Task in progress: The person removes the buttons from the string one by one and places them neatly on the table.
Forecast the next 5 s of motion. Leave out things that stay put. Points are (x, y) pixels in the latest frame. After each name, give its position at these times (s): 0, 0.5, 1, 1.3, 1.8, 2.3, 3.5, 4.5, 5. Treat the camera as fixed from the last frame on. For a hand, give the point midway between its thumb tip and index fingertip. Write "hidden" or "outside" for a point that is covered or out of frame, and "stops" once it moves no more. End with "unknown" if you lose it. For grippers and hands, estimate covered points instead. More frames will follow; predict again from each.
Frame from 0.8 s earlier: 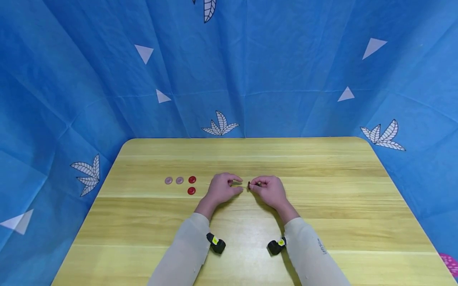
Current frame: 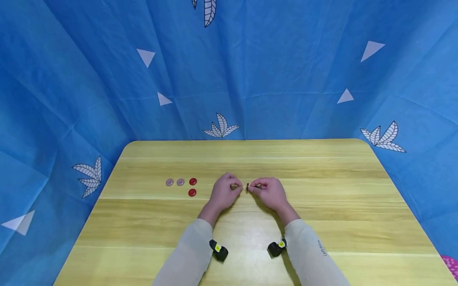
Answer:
thin yellow string: (244, 188) (242, 189) (241, 188) (241, 188) (240, 188) (244, 188) (237, 185) (232, 184) (231, 183)
dark red button: (248, 188) (244, 188) (245, 188) (245, 188) (244, 187) (239, 186) (225, 181) (213, 179) (210, 178)
left hand: (244, 187) (240, 187) (248, 187) (249, 187) (248, 188) (243, 186) (229, 183) (218, 180) (214, 179)

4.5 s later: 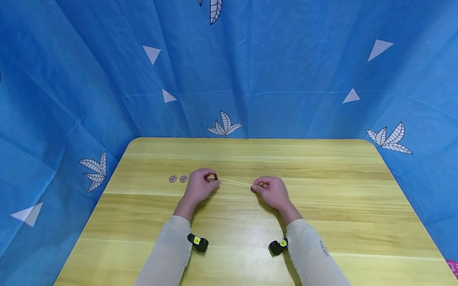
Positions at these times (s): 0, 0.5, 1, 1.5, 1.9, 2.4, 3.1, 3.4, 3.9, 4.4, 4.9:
dark red button: (215, 176) (213, 176) (208, 176) (203, 177) (197, 178) (190, 179) (182, 185) (180, 186) stops
left hand: (220, 178) (217, 177) (213, 177) (208, 178) (202, 178) (195, 180) (188, 186) stops

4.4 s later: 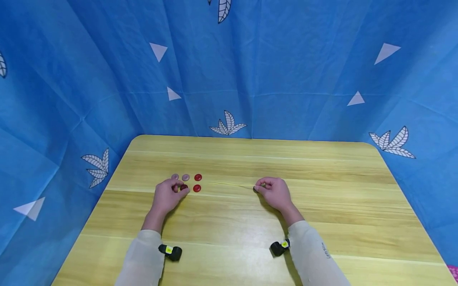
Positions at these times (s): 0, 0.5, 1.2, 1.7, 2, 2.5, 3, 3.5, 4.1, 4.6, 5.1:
thin yellow string: (233, 185) (233, 185) (234, 185) (233, 185) (234, 185) (234, 185) (235, 185) (238, 186) (245, 187) (250, 186) (251, 185)
left hand: (189, 188) (189, 187) (189, 187) (193, 181) (200, 178) (211, 175) (221, 174) (231, 176) (240, 177) (247, 182) (252, 184)

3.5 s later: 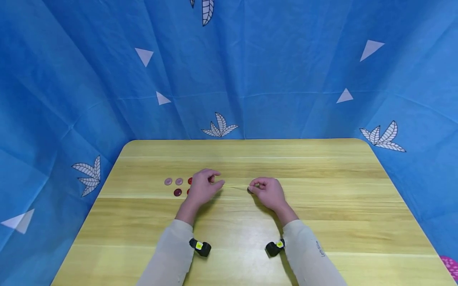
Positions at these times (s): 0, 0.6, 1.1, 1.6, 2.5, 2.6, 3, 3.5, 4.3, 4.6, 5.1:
thin yellow string: (232, 188) (239, 188) (244, 187) (245, 186) (245, 185) (245, 184) (246, 181) (248, 183) (247, 184) (241, 184) (241, 184)
left hand: (224, 178) (234, 179) (241, 183) (246, 185) (245, 183) (245, 183) (245, 180) (246, 179) (241, 183) stops

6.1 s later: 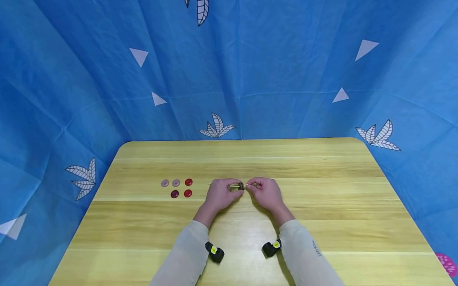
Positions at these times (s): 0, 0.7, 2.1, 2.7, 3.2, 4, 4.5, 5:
thin yellow string: (235, 186) (239, 185) (233, 184) (229, 184) (227, 183) (225, 183) stops
brown button: (240, 186) (235, 185) (222, 184) (214, 181) (209, 181) (202, 181) (199, 181) (196, 182)
left hand: (245, 186) (239, 186) (226, 183) (219, 181) (213, 181) (207, 182) (204, 182) (201, 183)

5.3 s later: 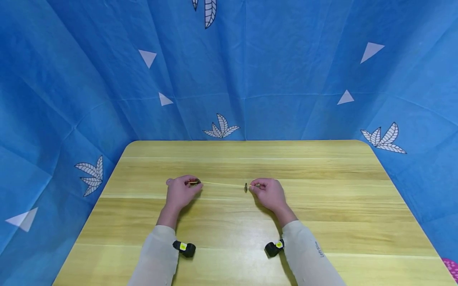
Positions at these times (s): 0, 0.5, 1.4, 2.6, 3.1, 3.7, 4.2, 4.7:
brown button: (198, 182) (192, 182) (181, 184) (167, 190) stops
left hand: (202, 182) (198, 183) (188, 184) (172, 190) (172, 190) (171, 190) (170, 190) (164, 183)

